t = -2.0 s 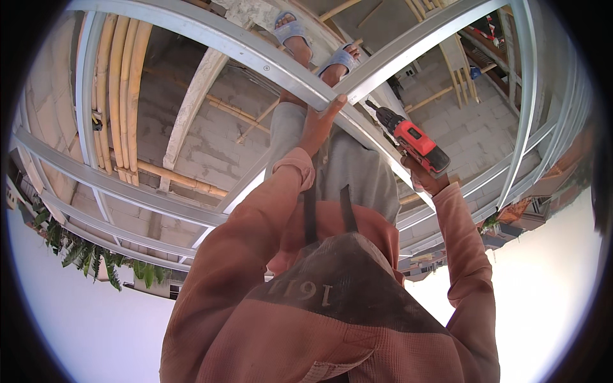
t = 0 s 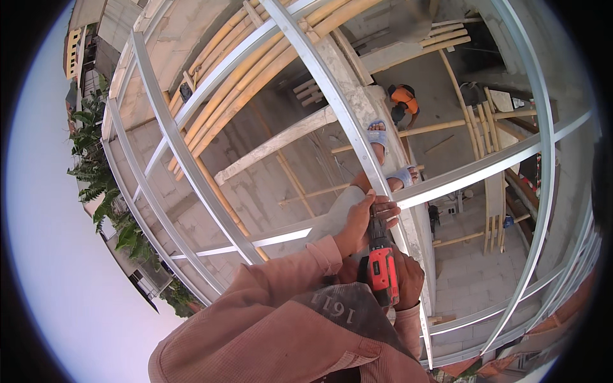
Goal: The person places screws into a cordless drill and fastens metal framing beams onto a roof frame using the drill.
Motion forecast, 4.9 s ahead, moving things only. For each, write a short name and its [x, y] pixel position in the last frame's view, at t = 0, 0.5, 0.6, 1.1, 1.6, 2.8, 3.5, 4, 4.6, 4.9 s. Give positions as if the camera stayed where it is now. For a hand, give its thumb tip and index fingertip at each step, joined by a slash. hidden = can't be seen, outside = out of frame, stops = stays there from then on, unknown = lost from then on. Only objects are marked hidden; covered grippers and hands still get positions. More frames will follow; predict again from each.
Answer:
red and black cordless drill: [382, 267] [421, 221] [423, 211] [426, 173] [405, 152] [397, 162] [397, 168] [393, 151] [391, 146] [389, 147]
left hand: [374, 190]/[387, 200] [327, 133]/[346, 152] [290, 100]/[292, 105] [241, 67]/[230, 52] [238, 59]/[236, 48] [239, 63]/[237, 51] [247, 67]/[248, 58] [244, 60]/[242, 53] stops
right hand: [385, 266]/[395, 246] [392, 226]/[398, 209] [397, 217]/[402, 201] [397, 177]/[408, 164] [383, 157]/[390, 141] [379, 155]/[386, 148] [382, 159]/[394, 153] [373, 141]/[381, 140] stops

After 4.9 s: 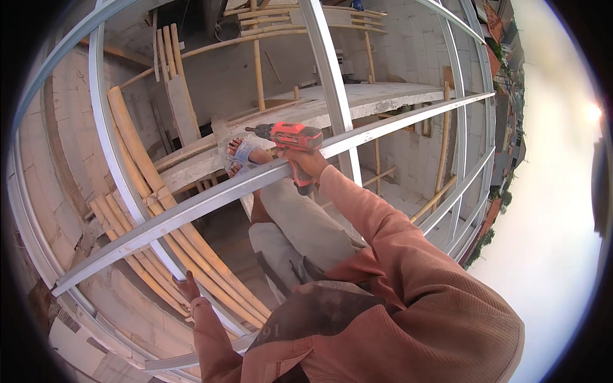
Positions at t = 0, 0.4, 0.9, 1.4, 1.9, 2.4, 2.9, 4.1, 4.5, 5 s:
red and black cordless drill: [292, 137] [292, 135] [336, 121] [354, 138] [335, 126] [324, 119] [323, 110] [156, 202] [152, 210] [145, 216]
left hand: [187, 269]/[173, 269] [190, 271]/[172, 279] [289, 187]/[277, 152] [276, 180]/[282, 159] [295, 176]/[288, 150] [127, 240]/[135, 241] [127, 221]/[137, 219] [151, 234]/[156, 221] [152, 233]/[158, 221] [158, 238]/[168, 226]
right hand: [282, 155]/[280, 145] [280, 155]/[278, 142] [319, 135]/[314, 126] [338, 147]/[333, 138] [321, 137]/[314, 125] [316, 134]/[308, 123] [314, 123]/[307, 113] [168, 219]/[164, 209] [165, 223]/[154, 213] [151, 214]/[140, 211]

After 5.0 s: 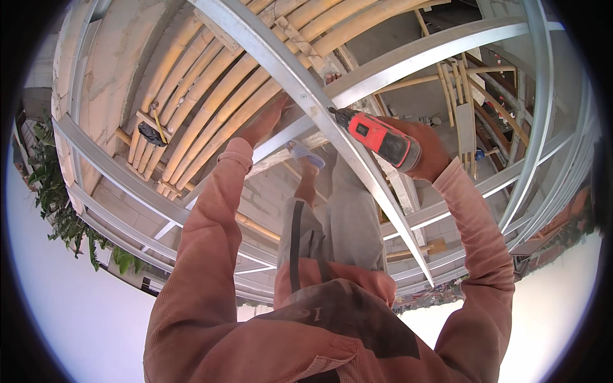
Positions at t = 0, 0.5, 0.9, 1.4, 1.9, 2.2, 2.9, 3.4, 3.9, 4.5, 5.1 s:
red and black cordless drill: [374, 136] [371, 133] [372, 133] [375, 131] [376, 130] [379, 131] [390, 138] [384, 137] [375, 146] [372, 144] [380, 150]
left hand: [290, 96]/[298, 95] [311, 113]/[306, 104] [310, 116]/[308, 107] [314, 112]/[309, 106] [312, 111]/[308, 105] [310, 112]/[310, 105] [304, 118]/[305, 112] [303, 123]/[304, 114] [308, 117]/[310, 108] [308, 117]/[310, 109] [306, 127]/[307, 111]
right hand: [385, 155]/[377, 126] [366, 160]/[369, 143] [367, 161]/[368, 138] [371, 156]/[369, 135] [374, 153]/[370, 136] [376, 155]/[372, 138] [397, 158]/[379, 117] [390, 154]/[374, 117] [383, 155]/[371, 119] [381, 159]/[375, 127] [390, 156]/[374, 121]

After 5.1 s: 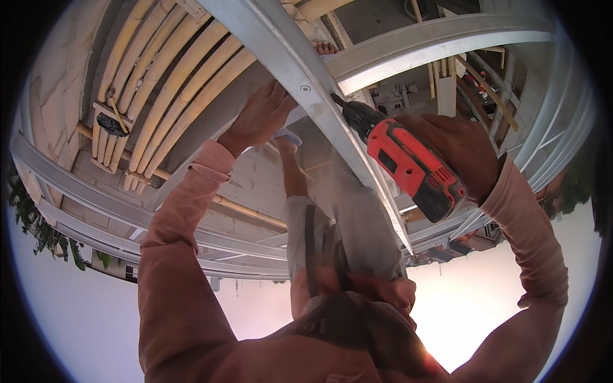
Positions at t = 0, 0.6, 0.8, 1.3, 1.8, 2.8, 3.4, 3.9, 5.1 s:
red and black cordless drill: [403, 159] [395, 159] [394, 162] [396, 153] [394, 159] [406, 160] [406, 165] [402, 165] [484, 129]
left hand: [292, 111]/[292, 91] [306, 115]/[306, 95] [303, 111]/[304, 94] [302, 111]/[303, 97] [303, 113]/[304, 97] [300, 121]/[302, 104] [301, 120]/[300, 106] [295, 117]/[298, 103] [294, 128]/[291, 94]
right hand: [414, 165]/[399, 120] [414, 156]/[398, 116] [410, 162]/[396, 122] [412, 157]/[394, 113] [408, 160]/[394, 116] [411, 154]/[400, 114] [417, 153]/[405, 120] [414, 151]/[405, 116] [463, 138]/[450, 118]

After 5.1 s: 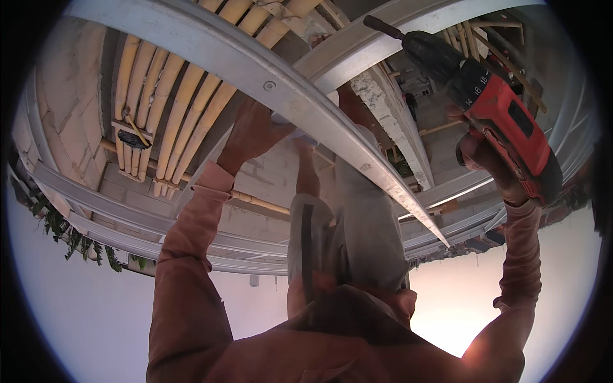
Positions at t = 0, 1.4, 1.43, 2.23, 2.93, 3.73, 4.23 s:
red and black cordless drill: [498, 117] [443, 169] [445, 169] [414, 173] [409, 168] [372, 144] [373, 138]
left hand: [291, 132]/[284, 97] [297, 82]/[297, 70] [298, 82]/[298, 69] outside/[196, 16] [233, 28]/[230, 17] [232, 34]/[238, 19] [240, 35]/[243, 19]
right hand: [471, 130]/[458, 105] [428, 166]/[443, 125] [428, 166]/[444, 125] [386, 176]/[394, 166] [383, 198]/[391, 175] [381, 172]/[369, 111] [372, 176]/[360, 120]

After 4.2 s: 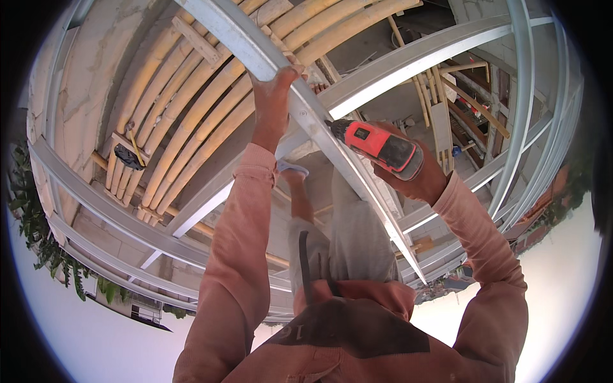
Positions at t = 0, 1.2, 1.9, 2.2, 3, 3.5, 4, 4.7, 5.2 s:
red and black cordless drill: [374, 143] [378, 143] [375, 143] [372, 144] [386, 151] [391, 154] [392, 160] stops
left hand: [291, 70]/[288, 59] [291, 68]/[286, 59] [290, 67]/[285, 58] [290, 66]/[286, 57] [296, 65]/[287, 57] [311, 146]/[303, 121] [302, 144]/[302, 131] [299, 137]/[305, 130] [303, 135]/[304, 119]
right hand: [374, 170]/[368, 130] [378, 169]/[371, 136] [380, 167]/[369, 126] [384, 169]/[371, 124] [397, 164]/[377, 129] [397, 161]/[378, 128] [396, 160]/[381, 129] [395, 155]/[378, 124] [403, 147]/[376, 121]

